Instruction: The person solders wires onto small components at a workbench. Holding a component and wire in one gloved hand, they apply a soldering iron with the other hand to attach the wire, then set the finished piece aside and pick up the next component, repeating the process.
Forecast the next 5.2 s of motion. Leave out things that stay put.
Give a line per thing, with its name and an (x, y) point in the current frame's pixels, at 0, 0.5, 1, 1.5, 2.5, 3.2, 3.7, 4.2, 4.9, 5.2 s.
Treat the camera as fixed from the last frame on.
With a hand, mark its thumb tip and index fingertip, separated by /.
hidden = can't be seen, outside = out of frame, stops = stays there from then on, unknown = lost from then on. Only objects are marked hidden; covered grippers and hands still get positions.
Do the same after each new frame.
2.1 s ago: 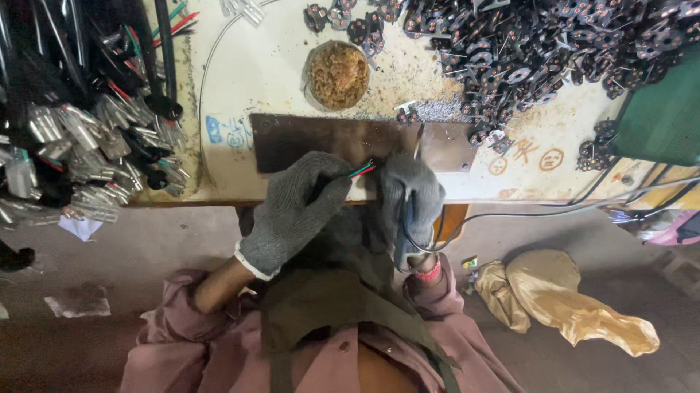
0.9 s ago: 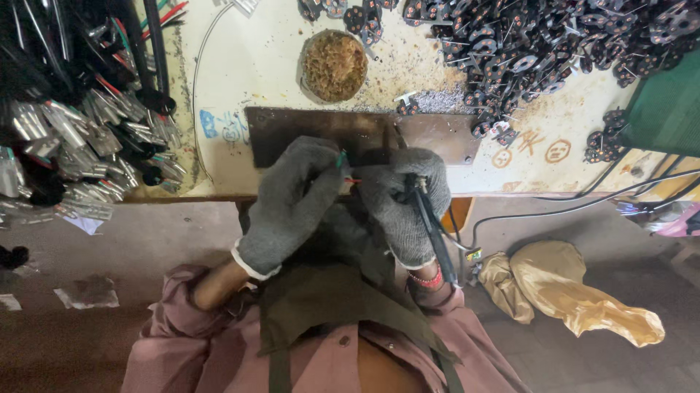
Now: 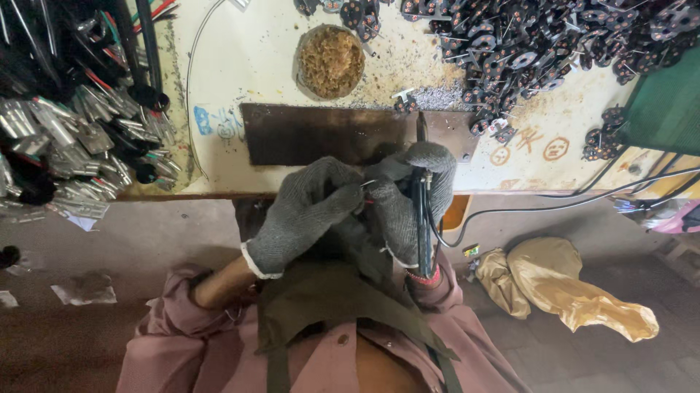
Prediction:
soldering iron: (422, 194) (430, 151) (391, 177) (400, 204) (395, 204) (391, 200) (391, 198) (408, 198) (423, 182) (400, 164)
black cable with red and green wires: (364, 189) (303, 95) (331, 140) (338, 149) (345, 156) (345, 148) (347, 147) (349, 147) (350, 156) (344, 157)
small black round component with metal pin: (406, 103) (399, 105) (351, 132) (353, 134) (356, 134) (352, 127) (353, 127) (356, 129) (357, 140) (360, 133)
left hand: (351, 192)/(352, 191) (306, 117)/(290, 112) (325, 152)/(317, 141) (343, 153)/(338, 144) (350, 156)/(345, 143) (348, 158)/(345, 144) (349, 158)/(345, 146) (350, 155)/(346, 145) (354, 164)/(346, 153) (355, 162)/(345, 146)
right hand: (373, 184)/(411, 162) (392, 120)/(423, 109) (358, 167)/(381, 153) (388, 198)/(392, 183) (375, 200)/(385, 182) (372, 197)/(377, 181) (370, 190)/(378, 177) (397, 193)/(405, 182) (411, 169)/(402, 172) (372, 144)/(382, 137)

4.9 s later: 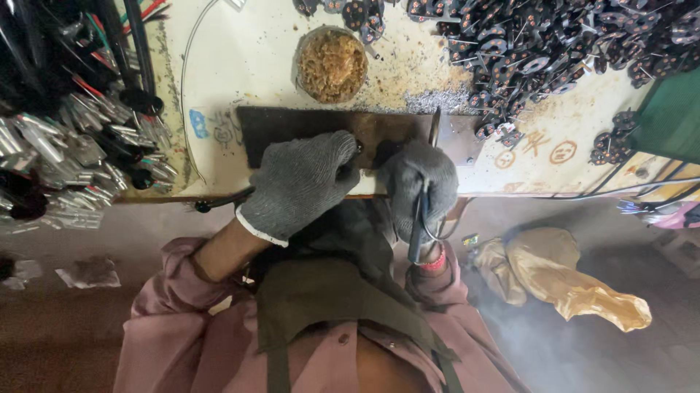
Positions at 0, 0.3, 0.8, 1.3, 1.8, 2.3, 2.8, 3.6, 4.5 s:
soldering iron: (424, 188) (401, 171) (382, 215) (410, 198) (420, 197) (416, 190) (416, 198) (425, 195) (406, 193)
black cable with red and green wires: (350, 159) (344, 160) (352, 154) (351, 154) (355, 168) (354, 157) (360, 164) (360, 169) (327, 152)
small black round component with metal pin: (358, 146) (361, 140) (363, 144) (356, 152) (356, 152) (356, 152) (356, 152) (356, 152) (370, 134)
left hand: (354, 167)/(346, 156) (356, 166)/(346, 149) (357, 154)/(342, 152) (340, 183)/(346, 158) (342, 185)/(345, 171) (347, 174)/(345, 163) (348, 169)/(347, 162) (349, 185)/(344, 171) (328, 171)/(321, 163)
right hand: (412, 176)/(403, 177) (373, 149)/(384, 144) (353, 196)/(362, 183) (391, 184)/(393, 171) (370, 182)/(406, 167) (375, 167)/(388, 157) (368, 179)/(405, 167) (375, 182)/(404, 162) (369, 174)/(386, 156)

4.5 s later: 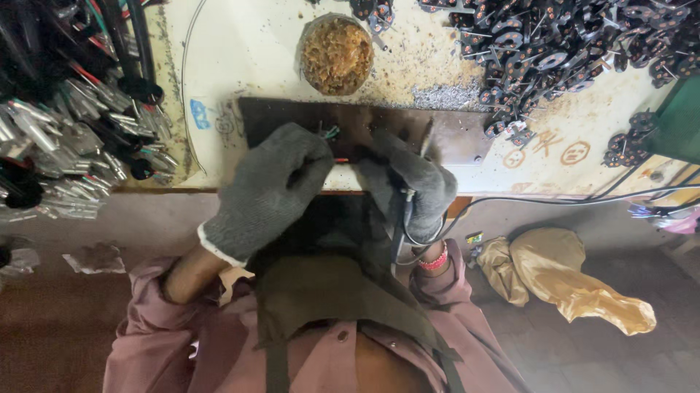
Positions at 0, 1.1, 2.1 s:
soldering iron: (410, 191) (403, 182) (394, 215)
black cable with red and green wires: (329, 147) (351, 145) (349, 153)
small black round component with metal pin: (374, 130) (368, 138) (355, 135)
left hand: (330, 166)/(323, 158) (348, 155)/(347, 144) (352, 172)/(350, 147)
right hand: (373, 170)/(391, 152) (357, 170)/(380, 145) (377, 193)/(383, 190)

